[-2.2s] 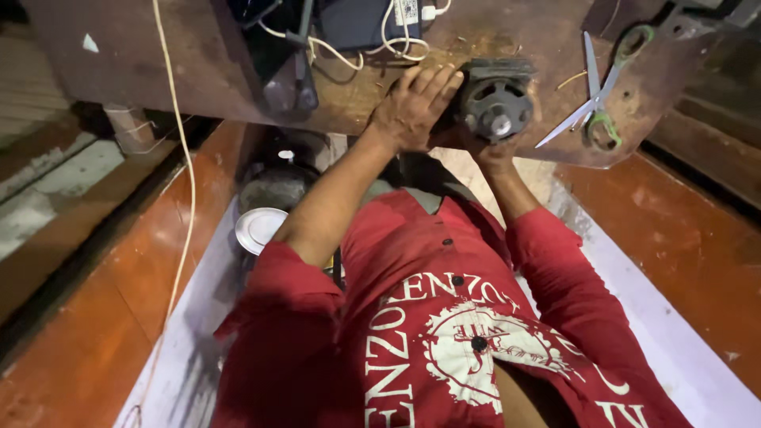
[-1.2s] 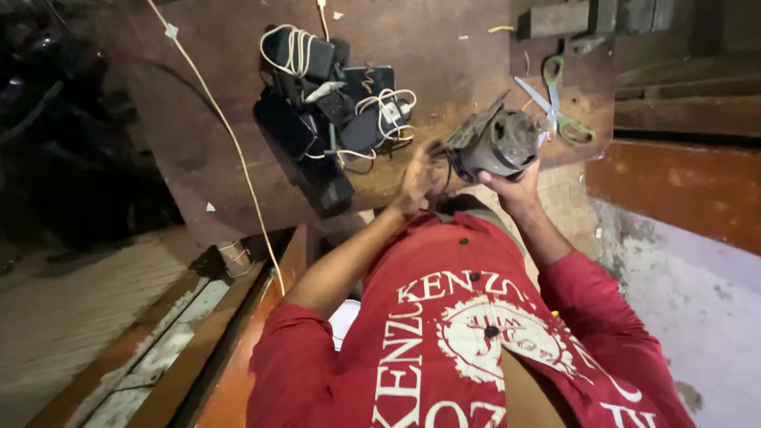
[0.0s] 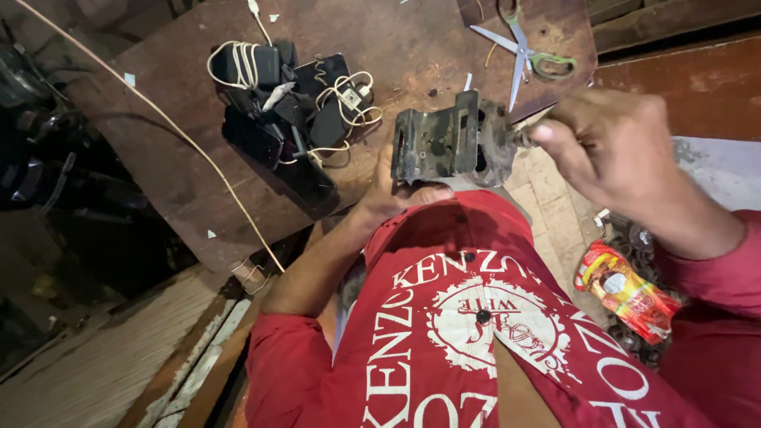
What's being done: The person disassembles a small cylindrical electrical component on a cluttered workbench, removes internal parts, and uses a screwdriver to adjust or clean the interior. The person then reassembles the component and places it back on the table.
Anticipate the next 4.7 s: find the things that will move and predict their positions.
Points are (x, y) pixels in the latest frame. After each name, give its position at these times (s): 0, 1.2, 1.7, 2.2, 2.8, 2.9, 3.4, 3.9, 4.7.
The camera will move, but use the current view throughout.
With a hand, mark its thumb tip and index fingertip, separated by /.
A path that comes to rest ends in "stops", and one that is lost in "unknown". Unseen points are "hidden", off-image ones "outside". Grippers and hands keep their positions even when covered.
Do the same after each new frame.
small grey electric motor with mounting bracket: (452, 145) (461, 154) (469, 155) (467, 150) (462, 148) (464, 148) (468, 147) (464, 141) (463, 138)
left hand: (445, 195)/(434, 134) (436, 208)/(442, 151) (455, 210)/(444, 124) (455, 202)/(446, 128) (456, 198)/(444, 131) (457, 199)/(443, 129) (461, 196)/(445, 120) (456, 188)/(445, 117) (449, 182)/(446, 126)
right hand: (525, 139)/(534, 116) (552, 187)/(543, 150) (552, 188)/(560, 139) (543, 177)/(566, 136) (543, 174)/(556, 129) (544, 173)/(550, 126) (551, 165)/(559, 133) (548, 147)/(556, 119) (533, 153)/(551, 122)

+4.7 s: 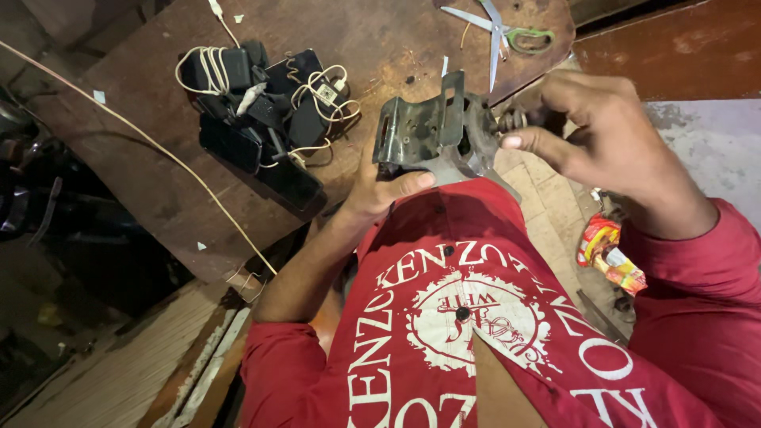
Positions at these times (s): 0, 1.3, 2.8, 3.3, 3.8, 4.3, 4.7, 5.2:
small grey electric motor with mounting bracket: (435, 133) (435, 140) (441, 137) (443, 133) (412, 125) (364, 134) (358, 126) (361, 120)
green-handled scissors: (497, 27) (497, 27) (497, 27) (497, 27) (497, 27) (497, 27) (497, 27) (475, 47)
left hand: (426, 179)/(419, 122) (427, 189)/(414, 119) (436, 186)/(419, 110) (438, 180)/(424, 109) (417, 149)/(394, 116) (381, 156)/(321, 122) (384, 144)/(337, 90) (386, 140)/(332, 93)
right hand: (505, 143)/(521, 111) (528, 155)/(523, 127) (532, 131)/(532, 113) (514, 142)/(523, 120) (442, 101)/(449, 109) (392, 112)/(392, 110) (382, 98)/(383, 89) (432, 82)/(444, 62)

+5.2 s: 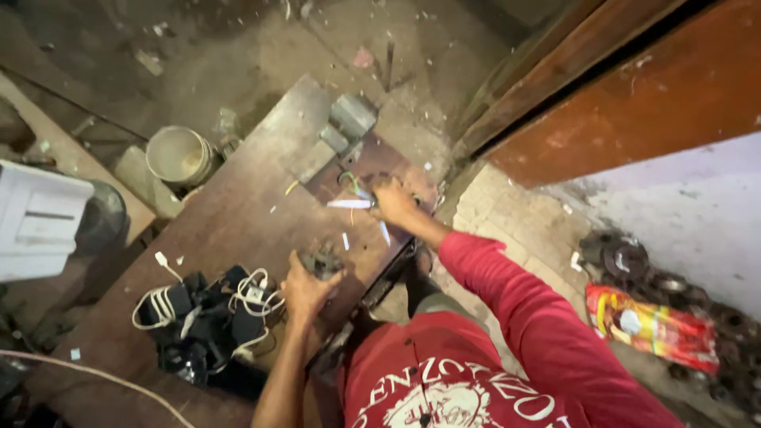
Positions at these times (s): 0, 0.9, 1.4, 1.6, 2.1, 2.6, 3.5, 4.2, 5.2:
small grey electric motor with mounting bracket: (320, 264) (339, 238) (344, 244) (342, 243) (342, 244) (343, 244) (346, 245) stops
green-handled scissors: (373, 202) (369, 222) (370, 221) (373, 241) (381, 252) (379, 223) (368, 262) (366, 243) (368, 241)
left hand: (344, 273)/(292, 250) (363, 249)/(310, 227) (368, 254)/(315, 231) (366, 252)/(313, 232) (367, 254)/(313, 234) (367, 255)/(311, 234) (370, 254)/(314, 234) (370, 255)/(314, 235) (375, 257)/(317, 235)
right hand: (373, 213)/(377, 196) (384, 217)/(385, 215) (380, 225)/(379, 226) (381, 240)/(373, 239) (390, 250)/(379, 247) (388, 233)/(381, 231) (385, 263)/(372, 255) (380, 243)/(373, 242) (392, 244)/(387, 245)

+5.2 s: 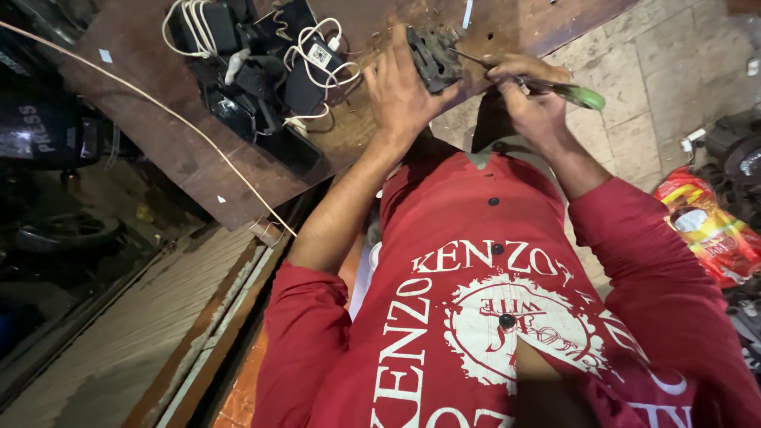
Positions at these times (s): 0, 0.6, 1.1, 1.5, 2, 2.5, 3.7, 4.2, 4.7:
green-handled scissors: (533, 82) (497, 144) (506, 118) (477, 148) (484, 152) (496, 120) (460, 144) (477, 129) hidden
right hand: (500, 78)/(494, 78) (463, 109)/(460, 96) (495, 102)/(483, 91) (470, 103)/(468, 97) (469, 110)/(466, 100) (492, 90)/(482, 83) (483, 95)/(477, 84) (508, 69)/(509, 61) unknown

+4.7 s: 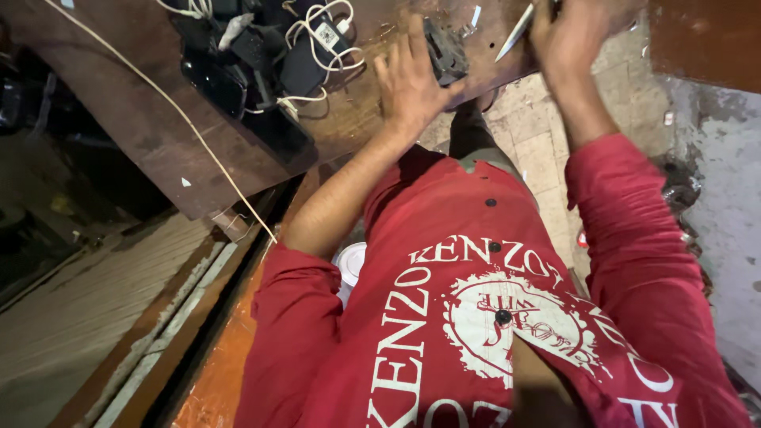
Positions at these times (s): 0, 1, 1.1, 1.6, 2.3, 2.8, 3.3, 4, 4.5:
small grey electric motor with mounting bracket: (444, 51) (457, 65) (460, 64) (456, 67) (450, 68) (451, 66) (452, 65) (447, 71) (425, 70)
left hand: (463, 84)/(411, 13) (466, 105)/(450, 19) (466, 104)/(450, 19) (462, 105)/(447, 22) (470, 102)/(443, 18) (457, 105)/(442, 17) (462, 99)/(443, 14) (458, 104)/(436, 22) (442, 107)/(417, 18)

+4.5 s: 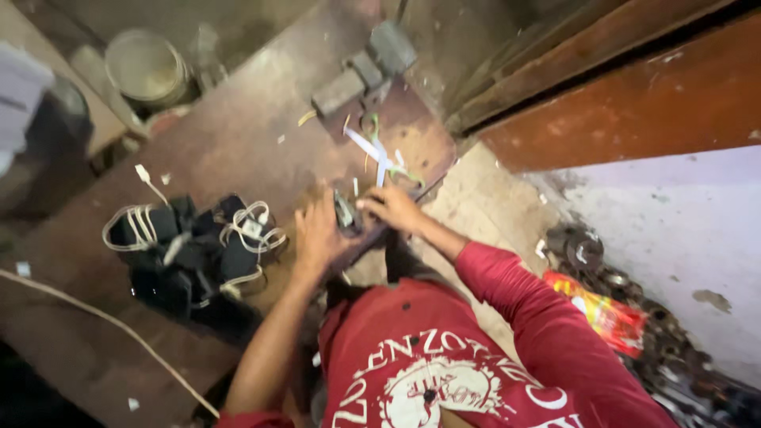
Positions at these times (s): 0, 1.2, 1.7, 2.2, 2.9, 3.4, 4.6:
small grey electric motor with mounting bracket: (346, 214) (342, 204) (352, 204) stops
left hand: (367, 235)/(327, 185) (357, 230)/(322, 177) (366, 230)/(331, 177) (370, 225)/(332, 176) (373, 227)/(339, 178) (375, 227)/(338, 180) (367, 229)/(342, 171)
right hand: (362, 206)/(362, 201) (355, 190)/(358, 179) (364, 190)/(363, 175) (367, 193)/(366, 174) (374, 195)/(371, 176) (375, 191)/(375, 183) (374, 194)/(376, 194)

